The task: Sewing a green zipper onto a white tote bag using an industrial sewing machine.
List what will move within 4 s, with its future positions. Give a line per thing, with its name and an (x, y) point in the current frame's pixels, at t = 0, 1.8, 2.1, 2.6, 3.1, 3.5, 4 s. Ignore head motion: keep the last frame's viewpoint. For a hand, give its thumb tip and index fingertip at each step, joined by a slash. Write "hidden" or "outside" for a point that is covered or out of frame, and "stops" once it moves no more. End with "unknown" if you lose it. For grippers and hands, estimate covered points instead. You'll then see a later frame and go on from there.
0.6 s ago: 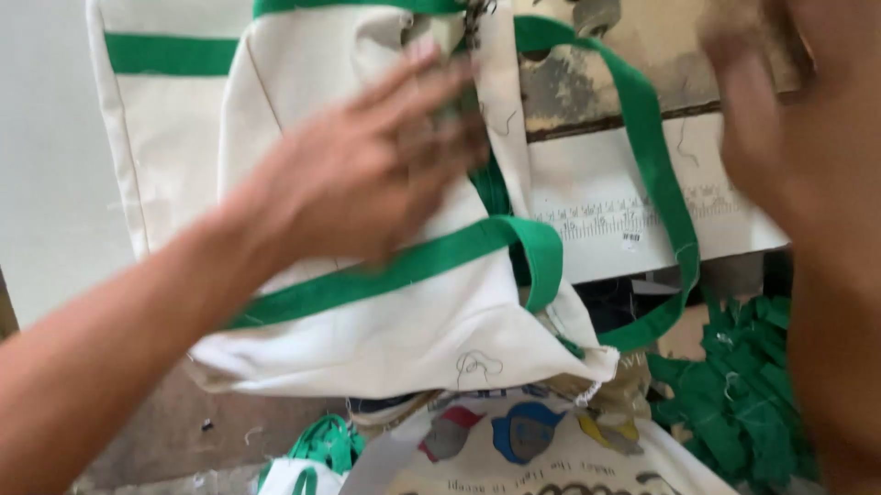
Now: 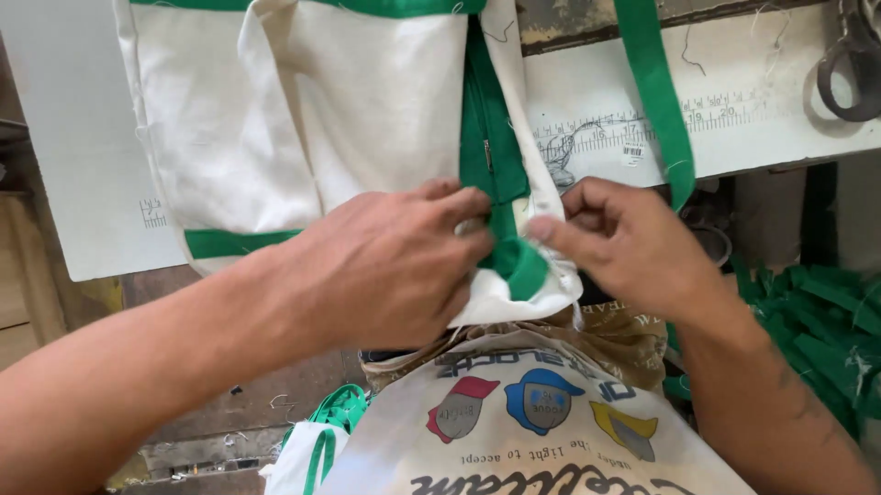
white tote bag with green handles and zipper: (337, 124) (353, 139) (353, 153) (364, 154) (365, 151) (357, 147) (348, 156)
left hand: (493, 277)/(475, 260) (462, 332)/(496, 313) (455, 323)/(495, 307) (499, 380)/(503, 282) (455, 224)/(488, 181) (452, 244)/(490, 203) (454, 256)/(489, 207)
right hand: (533, 233)/(554, 240) (574, 270)/(548, 273) (678, 208)/(691, 205) (527, 260)/(560, 295) (544, 272)/(587, 310) (560, 267)/(548, 295) (531, 271)/(527, 288)

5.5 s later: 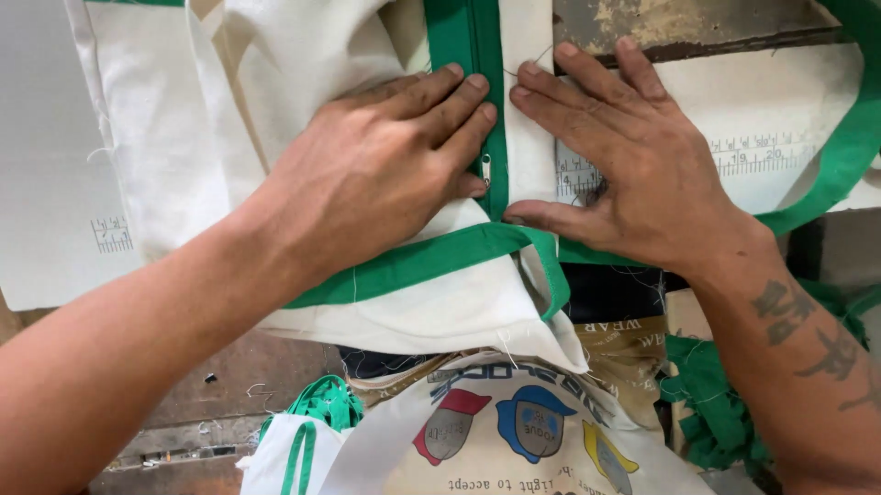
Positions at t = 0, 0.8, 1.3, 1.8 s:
white tote bag with green handles and zipper: (330, 138) (333, 134) (326, 102) (304, 25)
left hand: (481, 179)/(486, 101) (493, 204)/(504, 116) (488, 143)/(498, 70) (462, 72)/outside
right hand: (509, 212)/(511, 101) (507, 212)/(502, 93) (506, 166)/(496, 41) (513, 84)/outside

